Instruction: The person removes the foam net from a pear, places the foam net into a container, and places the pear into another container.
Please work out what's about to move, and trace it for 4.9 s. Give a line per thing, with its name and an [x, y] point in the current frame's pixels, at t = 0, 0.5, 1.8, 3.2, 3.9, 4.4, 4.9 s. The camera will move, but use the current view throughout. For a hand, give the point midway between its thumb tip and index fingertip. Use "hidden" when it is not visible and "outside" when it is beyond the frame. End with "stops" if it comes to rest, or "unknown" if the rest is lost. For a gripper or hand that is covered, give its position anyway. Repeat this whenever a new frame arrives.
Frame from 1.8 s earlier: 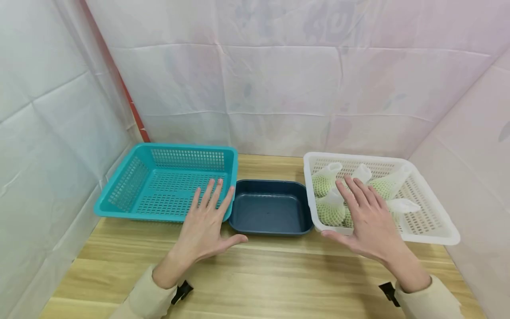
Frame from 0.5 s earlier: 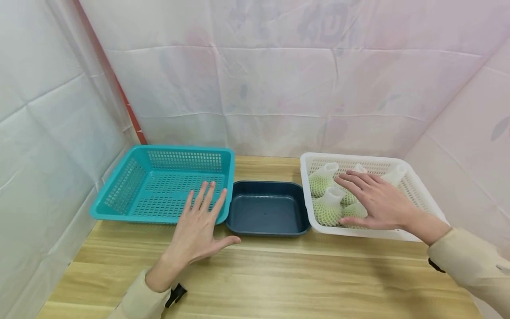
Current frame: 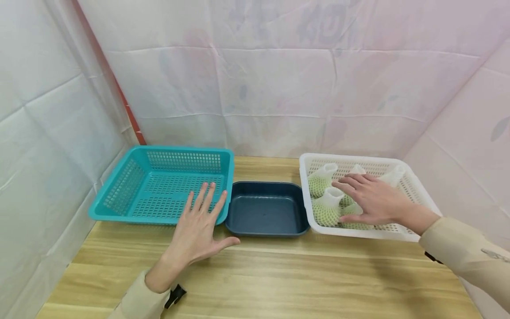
green pear: [326, 212] [326, 212] [325, 215] [327, 198] [317, 199] [304, 207] [294, 213]
white foam net: [328, 206] [328, 206] [323, 212] [327, 198] [321, 202] [311, 210] [301, 218]
left hand: [240, 216] [240, 218] [239, 217] [238, 216] [240, 216] [243, 216] [253, 216]
right hand: [347, 203] [339, 207] [333, 215] [341, 202] [334, 203] [317, 208] [306, 213]

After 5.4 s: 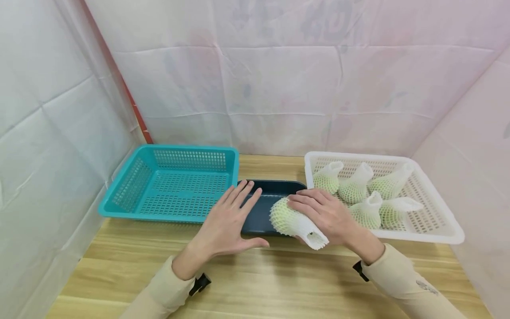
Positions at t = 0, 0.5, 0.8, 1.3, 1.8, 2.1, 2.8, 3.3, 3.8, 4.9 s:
green pear: [287, 217] [280, 220] [277, 223] [274, 225] [272, 228] [271, 228] [267, 224] stops
white foam net: [296, 222] [289, 226] [286, 228] [283, 231] [281, 233] [281, 234] [276, 229] [274, 228] [271, 229] [275, 232]
left hand: [272, 218] [282, 221] [284, 224] [285, 227] [282, 231] [280, 232] [275, 227] stops
right hand: [299, 219] [293, 222] [290, 225] [287, 228] [284, 231] [284, 231] [300, 245] [303, 240] [296, 224] [279, 223]

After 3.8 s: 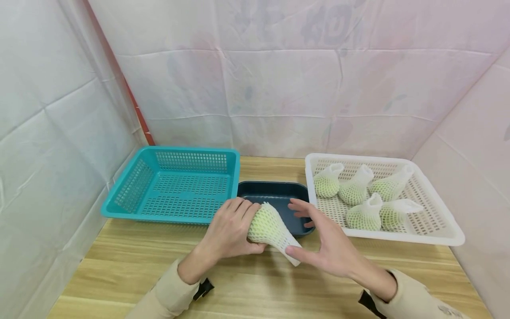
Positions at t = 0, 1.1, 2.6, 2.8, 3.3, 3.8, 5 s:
green pear: [264, 225] [267, 227] [282, 228] [286, 229] [281, 235] [278, 237] [273, 242]
white foam net: [272, 230] [275, 233] [289, 231] [292, 233] [288, 237] [286, 240] [283, 243]
left hand: [271, 227] [273, 229] [262, 229] [257, 230] [269, 234] [274, 238] [274, 249]
right hand: [296, 225] [280, 224] [291, 227] [296, 229] [290, 233] [286, 237] [283, 240]

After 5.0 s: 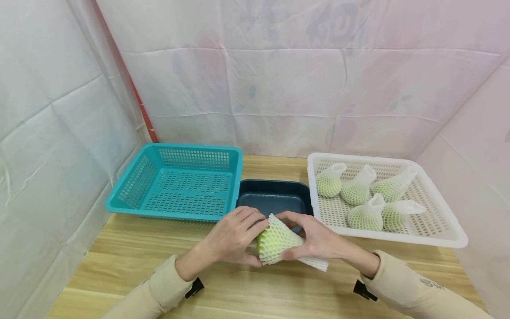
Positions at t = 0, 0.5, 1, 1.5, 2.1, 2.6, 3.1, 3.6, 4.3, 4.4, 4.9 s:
green pear: [274, 240] [269, 239] [266, 237] [263, 235] [263, 234] [262, 233] [256, 229] [241, 223] [224, 219] [223, 219] [216, 217]
white foam net: [284, 242] [281, 240] [280, 238] [278, 235] [276, 234] [277, 233] [280, 230] [282, 227] [277, 216] [274, 215] [266, 208]
left hand: [275, 247] [272, 242] [268, 240] [264, 237] [264, 236] [265, 237] [259, 231] [243, 226] [224, 223] [222, 222] [215, 221]
right hand: [284, 238] [289, 234] [294, 239] [301, 238] [304, 238] [306, 238] [310, 234] [311, 230] [304, 221] [301, 220] [292, 211]

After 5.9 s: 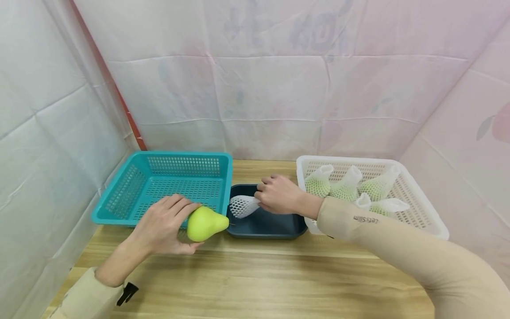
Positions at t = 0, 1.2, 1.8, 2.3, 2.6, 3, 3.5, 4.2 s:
green pear: [205, 223] [202, 222] [198, 219] [195, 211] [194, 208] [191, 199] [192, 186] [199, 181]
white foam net: [245, 206] [255, 199] [262, 200] stops
left hand: [206, 226] [202, 225] [197, 222] [194, 215] [193, 212] [189, 203] [192, 189] [201, 182]
right hand: [267, 202] [269, 203] [278, 200] [292, 204] [300, 208] [309, 214] [316, 220] [320, 223]

